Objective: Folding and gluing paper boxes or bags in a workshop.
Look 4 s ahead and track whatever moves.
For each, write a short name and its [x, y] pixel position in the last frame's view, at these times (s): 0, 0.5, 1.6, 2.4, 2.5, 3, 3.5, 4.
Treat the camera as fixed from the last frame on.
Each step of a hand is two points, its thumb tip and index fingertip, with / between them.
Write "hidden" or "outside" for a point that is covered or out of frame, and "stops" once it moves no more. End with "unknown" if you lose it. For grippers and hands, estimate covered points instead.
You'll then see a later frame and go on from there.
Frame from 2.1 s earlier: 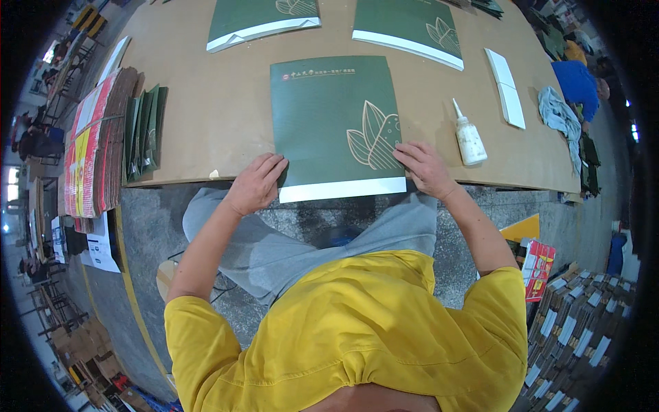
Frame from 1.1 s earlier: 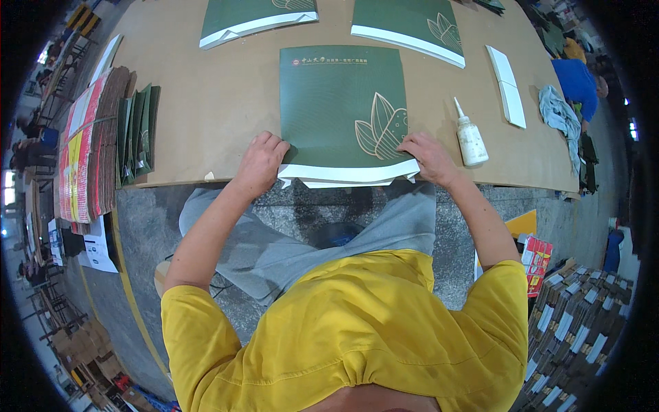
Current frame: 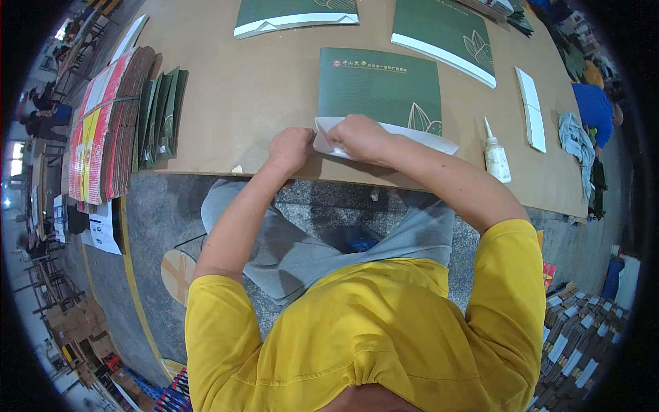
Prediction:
green paper bag: [380, 103] [378, 103] [372, 109] [368, 112] [369, 113] [367, 108] [368, 114] [370, 113]
left hand: [306, 148]/[309, 142] [308, 136]/[312, 132] [421, 160]/[417, 156] [417, 163]/[420, 153] [418, 160]/[420, 152] [374, 115]/[384, 116] [355, 149]/[327, 119] [316, 135]/[317, 118]
right hand: [335, 140]/[335, 138] [324, 151]/[319, 139] [439, 153]/[431, 159] [423, 137]/[423, 137] [421, 134]/[421, 135] [390, 137]/[404, 118] [375, 135]/[403, 111] [430, 134]/[421, 123]

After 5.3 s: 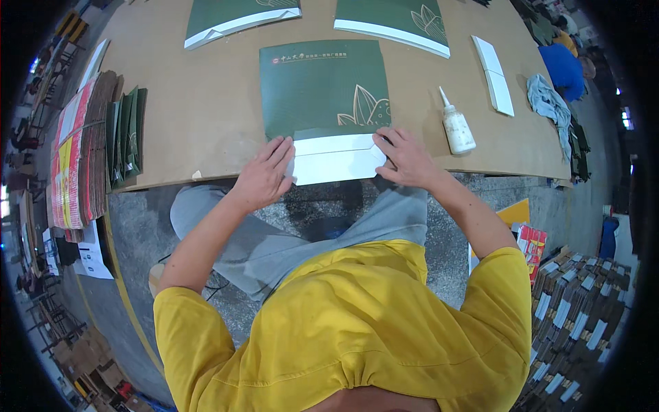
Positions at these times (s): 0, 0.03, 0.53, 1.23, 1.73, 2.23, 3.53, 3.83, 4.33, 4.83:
green paper bag: [325, 105] [325, 105] [326, 102] [326, 98] [328, 98] [330, 94] [326, 84] [327, 91] stops
white glue bottle: [457, 130] [457, 130] [457, 130] [457, 130] [458, 126] [438, 101] [302, 115] [384, 95] [416, 121] [426, 123]
left hand: [285, 176]/[290, 147] [284, 178]/[290, 149] [285, 164]/[291, 145] [332, 142]/[330, 111] [267, 134]/[272, 124] [281, 122]/[278, 120] [284, 121]/[283, 118] [279, 124]/[279, 120] [276, 124]/[276, 120] [276, 145]/[276, 128]
right hand: [382, 167]/[378, 137] [382, 169]/[378, 138] [381, 154]/[379, 139] [339, 137]/[340, 106] [448, 136]/[477, 117] [458, 110]/[455, 95] [319, 119]/[317, 91] [389, 105]/[413, 76] [419, 128]/[439, 106] [428, 127]/[449, 101]

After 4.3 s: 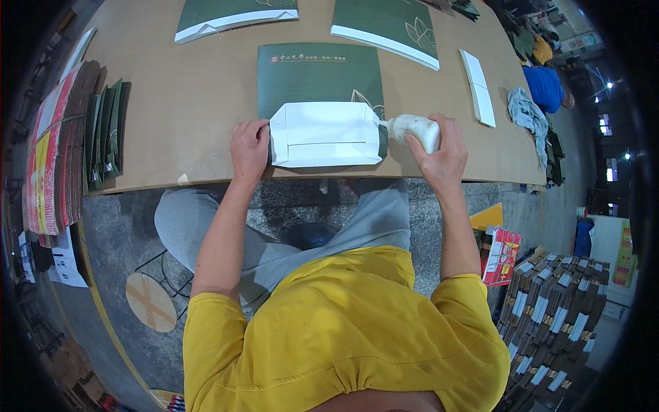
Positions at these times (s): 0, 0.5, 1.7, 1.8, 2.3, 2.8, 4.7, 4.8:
white glue bottle: [412, 131] [423, 133] [310, 162] [315, 165] [349, 165] [394, 167] [444, 136] [440, 133]
left hand: [265, 128]/[264, 123] [265, 150]/[264, 131] unknown
right hand: [412, 138]/[432, 118] [423, 137]/[443, 113] [318, 164]/[320, 132] [322, 167]/[324, 135] [350, 167]/[357, 138] [393, 167]/[405, 143] [448, 145]/[455, 144] [440, 141]/[453, 142]

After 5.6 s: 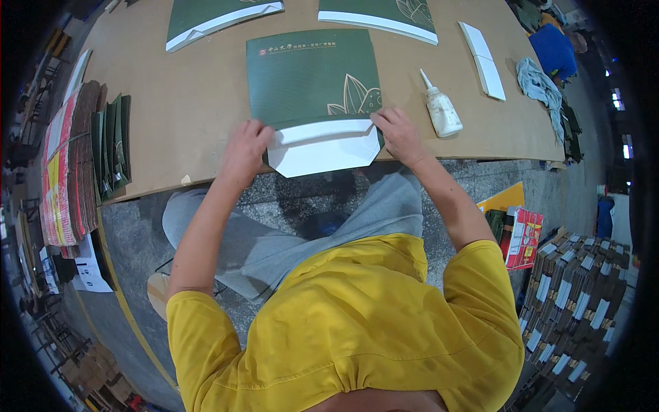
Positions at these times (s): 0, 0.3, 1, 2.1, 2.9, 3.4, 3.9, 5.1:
green paper bag: [315, 95] [312, 96] [308, 88] [138, 121] [131, 135] stops
green paper bag: [378, 11] [378, 11] [378, 11] [378, 11] outside outside [288, 111] [328, 102]
left hand: [257, 146]/[268, 128] [265, 173]/[267, 138] [285, 136]/[268, 127] [114, 157]/[107, 155] [120, 164]/[103, 156] [154, 139]/[139, 122] [219, 92]/[213, 79] [228, 54]/[233, 59]
right hand: [386, 129]/[377, 116] [381, 160]/[372, 128] [356, 113]/[374, 95] [151, 143]/[167, 114] [379, 30]/[383, 9] [385, 0]/[386, 2] [314, 185]/[311, 174] [370, 85]/[381, 49]

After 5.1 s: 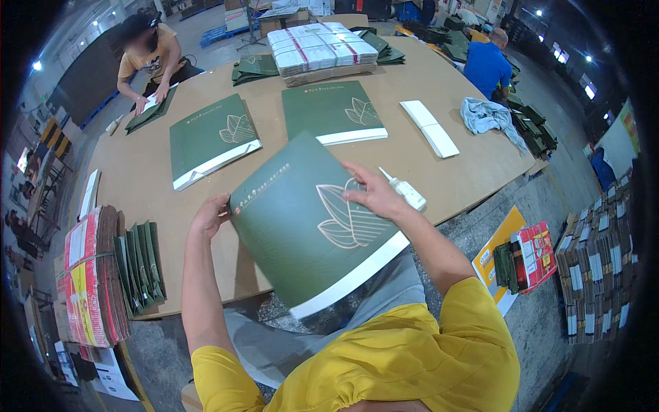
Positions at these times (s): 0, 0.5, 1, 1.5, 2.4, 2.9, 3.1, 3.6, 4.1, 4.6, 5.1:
green paper bag: [314, 221] [275, 250] [266, 254] [286, 247] [293, 231] [290, 234] [293, 235] [284, 238] [290, 240] [297, 236] [294, 234]
left hand: [227, 193]/[232, 197] [227, 216]/[224, 215] [273, 260]/[242, 249] [277, 264]/[246, 250] [234, 213]/[237, 224] [250, 220]/[242, 202] [264, 216]/[246, 200] [260, 248]/[247, 233] [259, 278]/[256, 260] [261, 287]/[264, 268] [261, 284]/[263, 269]
right hand: [342, 198]/[342, 164] [304, 244]/[308, 191] [303, 229]/[309, 180] [293, 159]/[303, 158] [312, 163]/[324, 171] [300, 191]/[305, 169] [303, 197]/[313, 171] [322, 247]/[330, 213] [348, 234]/[340, 226] [371, 241]/[357, 234] [368, 233]/[358, 232]

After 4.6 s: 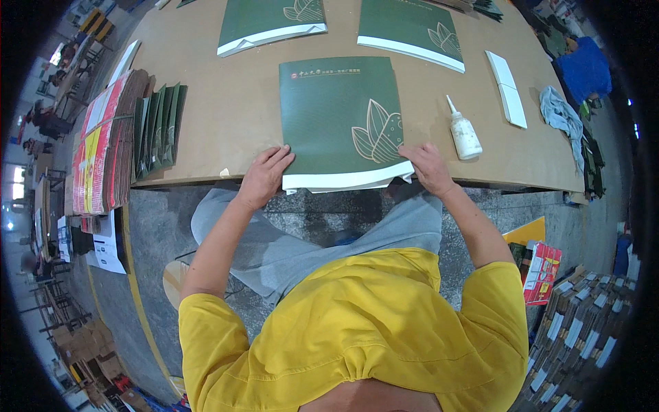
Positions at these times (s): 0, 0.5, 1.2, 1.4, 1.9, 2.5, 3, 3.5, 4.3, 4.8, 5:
green paper bag: [342, 122] [342, 120] [342, 108] [335, 107] [335, 110] [340, 116] [339, 113] [339, 111] [335, 119] stops
left hand: [280, 172]/[290, 153] [281, 169]/[288, 154] [279, 158]/[281, 150] [277, 161]/[276, 155] [281, 156]/[282, 153] [295, 147]/[294, 144] [310, 145]/[308, 125] [399, 156]/[397, 149] [351, 133]/[358, 132] [337, 136]/[338, 126] [299, 138]/[278, 117]
right hand: [411, 165]/[400, 152] [412, 156]/[402, 150] [413, 141]/[404, 139] [375, 94]/[365, 84] [300, 159]/[297, 154] [320, 181]/[315, 178] [408, 154]/[402, 158] [411, 131]/[408, 148] [381, 134]/[382, 125] [346, 145]/[359, 117] [344, 146]/[359, 118]

